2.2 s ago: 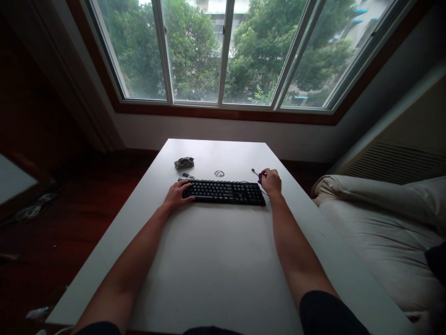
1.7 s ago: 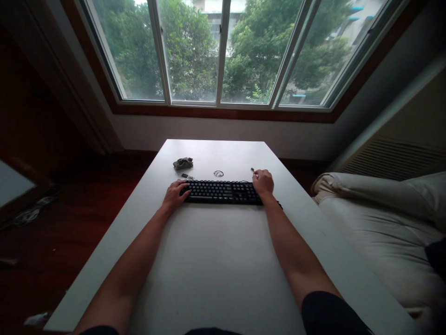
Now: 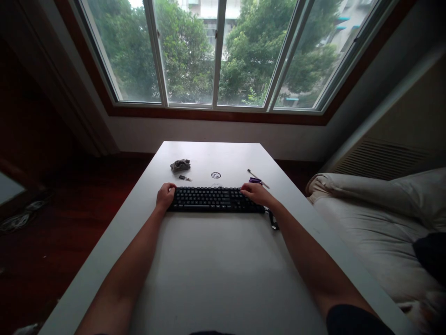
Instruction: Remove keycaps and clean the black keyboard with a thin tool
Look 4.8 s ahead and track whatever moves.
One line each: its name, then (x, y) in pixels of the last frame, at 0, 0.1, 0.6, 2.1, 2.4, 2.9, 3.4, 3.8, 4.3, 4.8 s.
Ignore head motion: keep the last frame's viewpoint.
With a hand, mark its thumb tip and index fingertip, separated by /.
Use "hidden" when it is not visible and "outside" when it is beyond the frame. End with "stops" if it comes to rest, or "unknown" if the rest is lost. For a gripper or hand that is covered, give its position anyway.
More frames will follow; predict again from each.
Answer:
black keyboard: (216, 199) (215, 200) (208, 193) (208, 193) (208, 193) (208, 193) (208, 193) (208, 193) (208, 193) (215, 196)
right hand: (243, 191)/(242, 193) (233, 190)/(231, 191) (228, 176)/(229, 176) (224, 171)/(224, 170) (191, 179)/(192, 175) (195, 179)/(195, 178) (199, 177)/(200, 177) (197, 178)/(201, 178) (195, 181)/(195, 178) (190, 187)/(189, 184)

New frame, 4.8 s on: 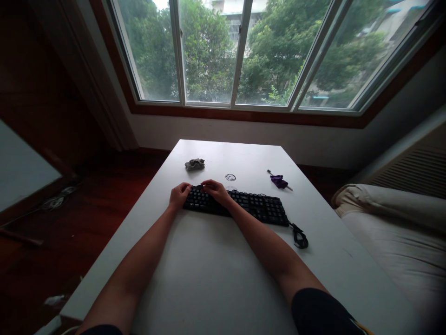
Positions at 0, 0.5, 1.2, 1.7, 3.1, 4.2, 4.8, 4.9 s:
black keyboard: (233, 205) (234, 206) (244, 215) stops
black wire keycap puller: (198, 187) (197, 189) (210, 187) (205, 185) (199, 188) (204, 186) stops
left hand: (190, 187)/(192, 188) (191, 191)/(192, 187) (198, 196)/(200, 190) stops
right hand: (204, 189)/(203, 185) (207, 186)/(206, 185) (212, 184)/(214, 184) (205, 184)/(205, 183) (201, 190)/(199, 189) (204, 189)/(202, 188) stops

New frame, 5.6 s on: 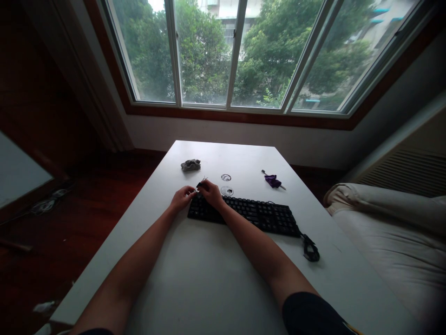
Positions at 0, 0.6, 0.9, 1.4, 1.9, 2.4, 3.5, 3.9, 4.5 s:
black wire keycap puller: (200, 185) (200, 185) (200, 185) (198, 187) (200, 185) (200, 187) (207, 186) (211, 182) (211, 182)
right hand: (199, 188)/(199, 187) (199, 189)/(198, 187) (200, 189)/(198, 186) (198, 190)/(197, 188) (198, 190)/(198, 187) (201, 185)/(201, 185) (208, 180)/(208, 182) (214, 178)/(214, 180) (214, 178)/(214, 180)

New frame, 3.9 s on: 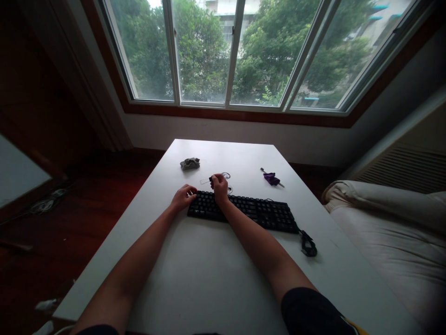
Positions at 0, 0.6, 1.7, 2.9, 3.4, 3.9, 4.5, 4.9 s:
small black keycap: hidden hidden (196, 191) (187, 185) stops
left hand: (195, 195)/(198, 193) (192, 193)/(196, 191) (195, 195)/(199, 192) (187, 186)/(188, 184) (188, 186)/(188, 182) (189, 188)/(188, 182) (188, 186)/(184, 183) (188, 184)/(188, 184)

